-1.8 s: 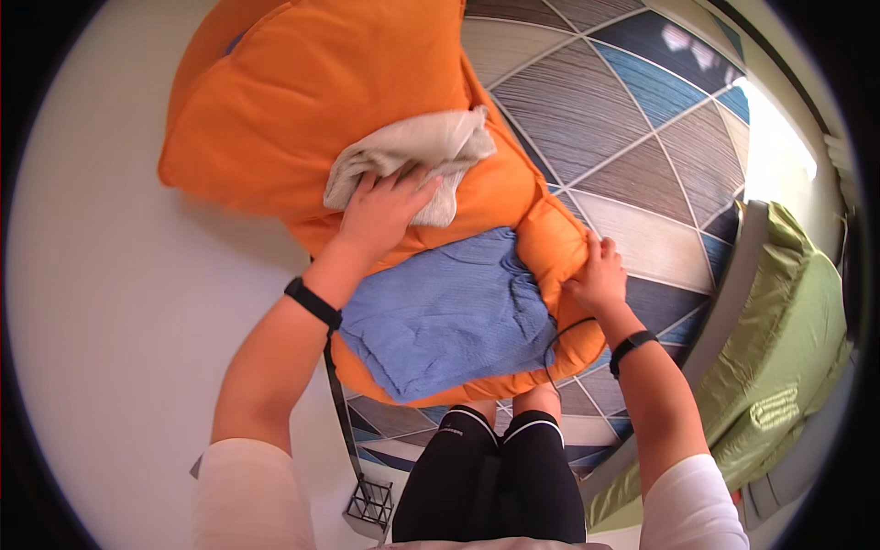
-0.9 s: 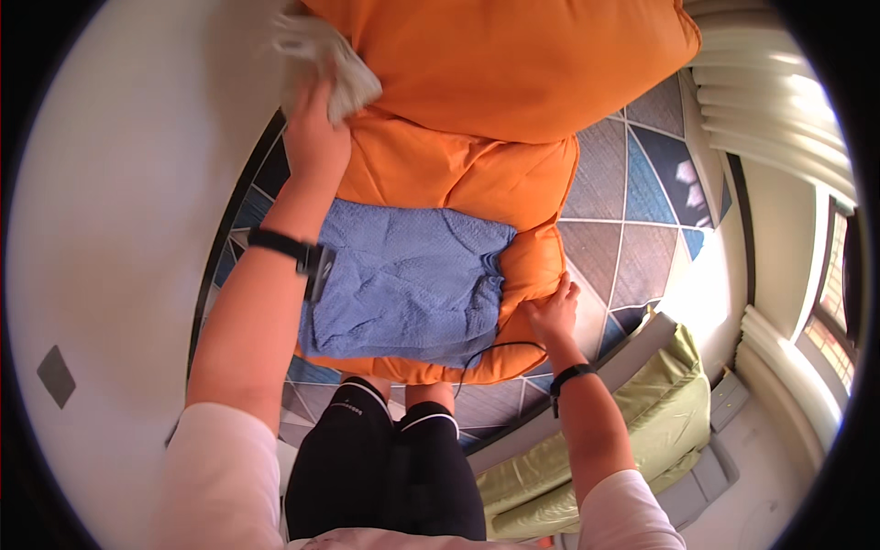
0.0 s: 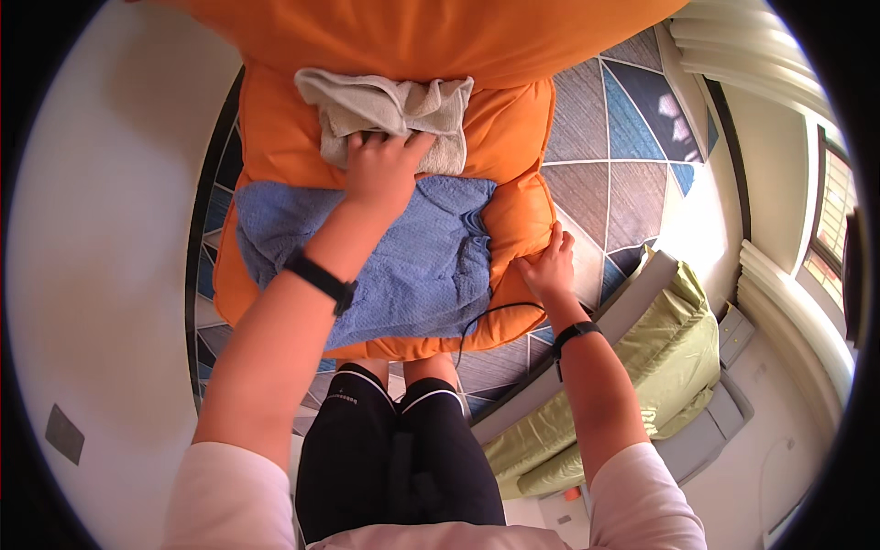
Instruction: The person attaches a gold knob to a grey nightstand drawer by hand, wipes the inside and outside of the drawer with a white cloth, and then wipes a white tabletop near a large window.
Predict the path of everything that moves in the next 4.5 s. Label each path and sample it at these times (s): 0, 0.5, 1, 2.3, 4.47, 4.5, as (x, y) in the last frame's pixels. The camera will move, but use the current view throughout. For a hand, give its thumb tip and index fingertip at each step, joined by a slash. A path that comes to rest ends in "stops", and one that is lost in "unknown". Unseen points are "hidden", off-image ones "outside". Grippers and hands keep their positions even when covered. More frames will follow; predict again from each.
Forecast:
light grey cleaning cloth: (388, 115) (207, 104) (373, 311) (688, 507) (811, 302) (810, 298)
left hand: (396, 159)/(428, 126) (235, 152)/(225, 105) (319, 343)/(310, 303) (711, 501)/(708, 482) (843, 256)/(845, 250) (835, 247)/(837, 240)
right hand: (520, 259)/(558, 223) (518, 257)/(556, 218) (511, 273)/(549, 230) (682, 521)/(693, 496) (814, 310)/(809, 302) (814, 303)/(808, 298)

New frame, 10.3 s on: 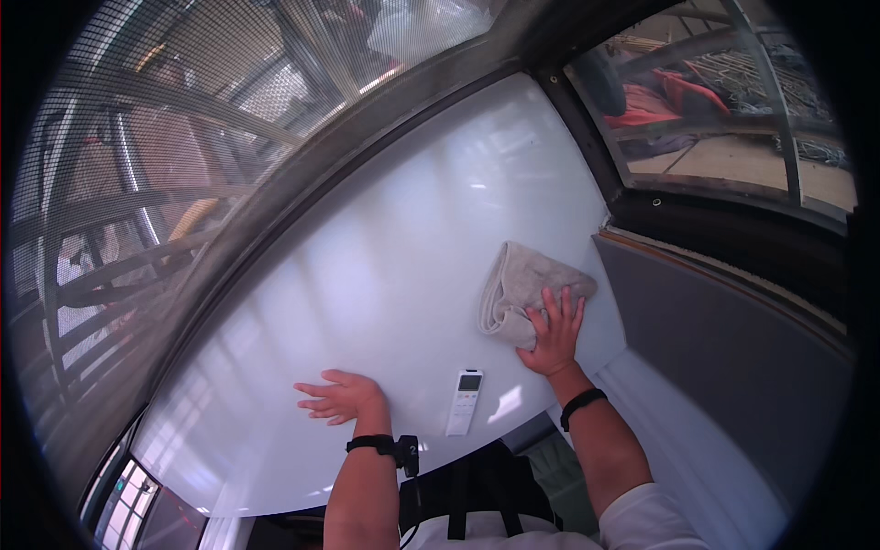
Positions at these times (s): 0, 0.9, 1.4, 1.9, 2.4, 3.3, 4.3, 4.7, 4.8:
light grey cleaning cloth: hidden (533, 288) (547, 276) (542, 267) (404, 263) (564, 161) (342, 245) (346, 239) (346, 239)
left hand: (322, 374)/(295, 388) (326, 372)/(299, 386) (347, 354)/(311, 373) (349, 346)/(311, 366) (376, 357)/(329, 350) (371, 382)/(333, 368) stops

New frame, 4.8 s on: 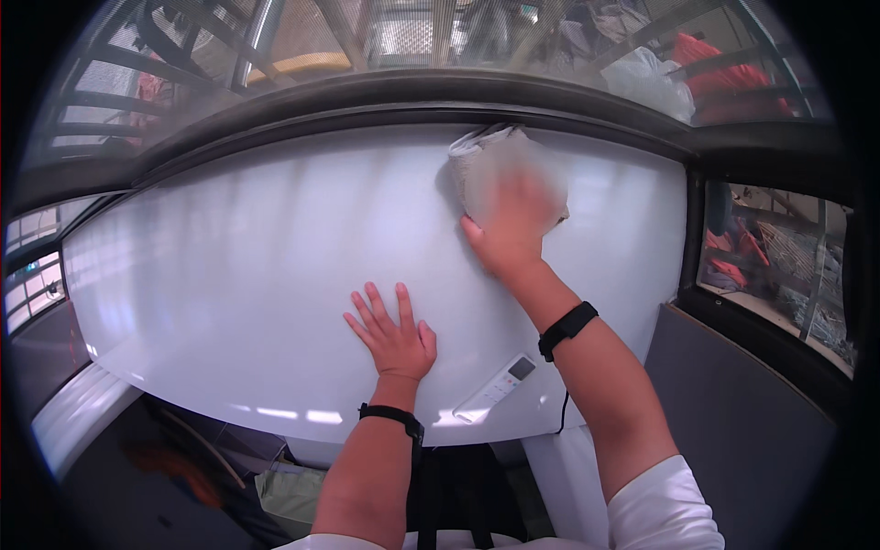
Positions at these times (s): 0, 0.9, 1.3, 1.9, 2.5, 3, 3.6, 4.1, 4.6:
light grey cleaning cloth: (505, 176) (442, 174) (381, 173) (357, 175) (331, 173) (456, 203) (601, 349) stops
left hand: (419, 325)/(399, 284) (434, 325)/(411, 285) (444, 325)/(423, 288) (455, 327)/(429, 290) (453, 323)/(416, 285) (409, 323)/(392, 283) (403, 321)/(388, 282) (402, 322)/(386, 282) unknown
right hand: (467, 221)/(490, 187) (408, 220)/(424, 184) (356, 224)/(367, 183) (338, 225)/(343, 187) (314, 223)/(318, 184) (437, 262)/(447, 219) (568, 374)/(596, 358) (570, 374)/(601, 359) (569, 375)/(604, 359)

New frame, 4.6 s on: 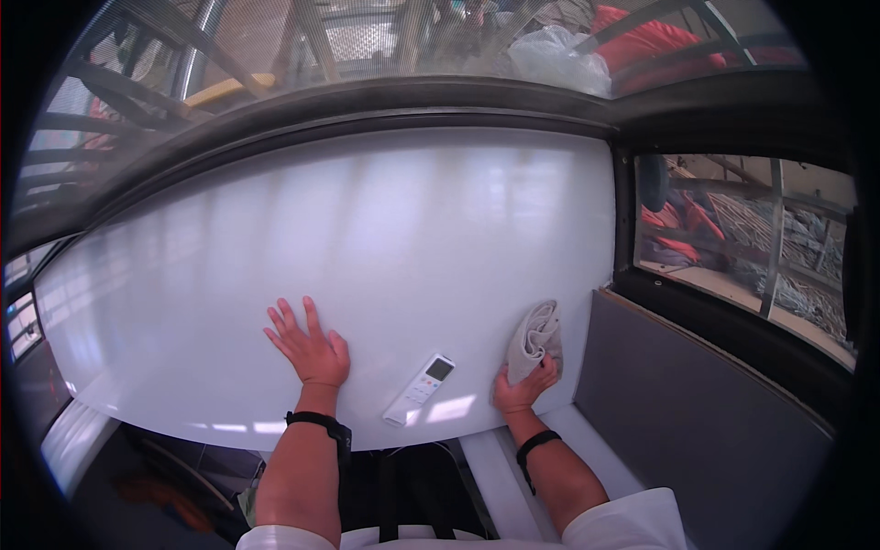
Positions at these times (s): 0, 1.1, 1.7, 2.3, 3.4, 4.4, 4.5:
light grey cleaning cloth: (535, 341) (535, 339) (539, 337) (476, 401) (301, 390) (165, 348) (164, 335)
white remote control: (419, 389) (419, 389) (419, 389) (419, 389) (456, 359) (446, 385) (446, 385)
right hand: (506, 369)/(540, 352) (506, 369)/(539, 352) (512, 364)/(542, 350) (466, 395)/(499, 405) (413, 408)/(408, 390) (280, 372)/(285, 358) (273, 374)/(279, 356)

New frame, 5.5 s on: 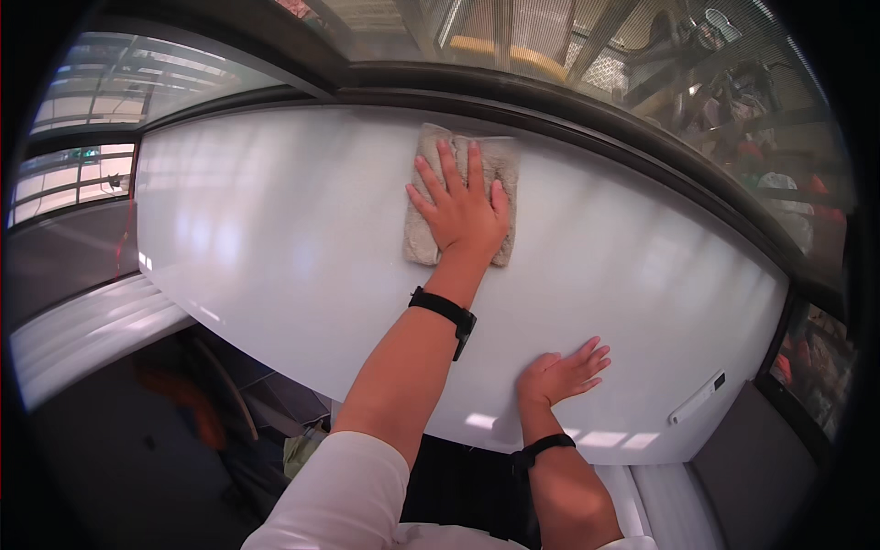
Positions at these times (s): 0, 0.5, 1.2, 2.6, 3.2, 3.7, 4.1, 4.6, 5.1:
light grey cleaning cloth: (462, 197) (585, 231) (306, 162) (163, 174) (163, 169) (196, 172) (151, 154) (147, 168) (161, 183)
left hand: (490, 184)/(467, 145) (630, 244)/(624, 194) (324, 159)/(327, 129) (170, 164)/(164, 153) (174, 160)/(165, 147) (202, 181)/(198, 154) (158, 146)/(152, 135) (153, 163)/(148, 152) (173, 175)/(161, 164)
right hand: (560, 356)/(599, 340) (563, 354)/(602, 341) (588, 359)/(619, 342) (226, 248)/(224, 222) (227, 254)/(220, 226) (234, 250)/(228, 223) (228, 254)/(228, 228) (232, 253)/(230, 227) (226, 250)/(219, 222)

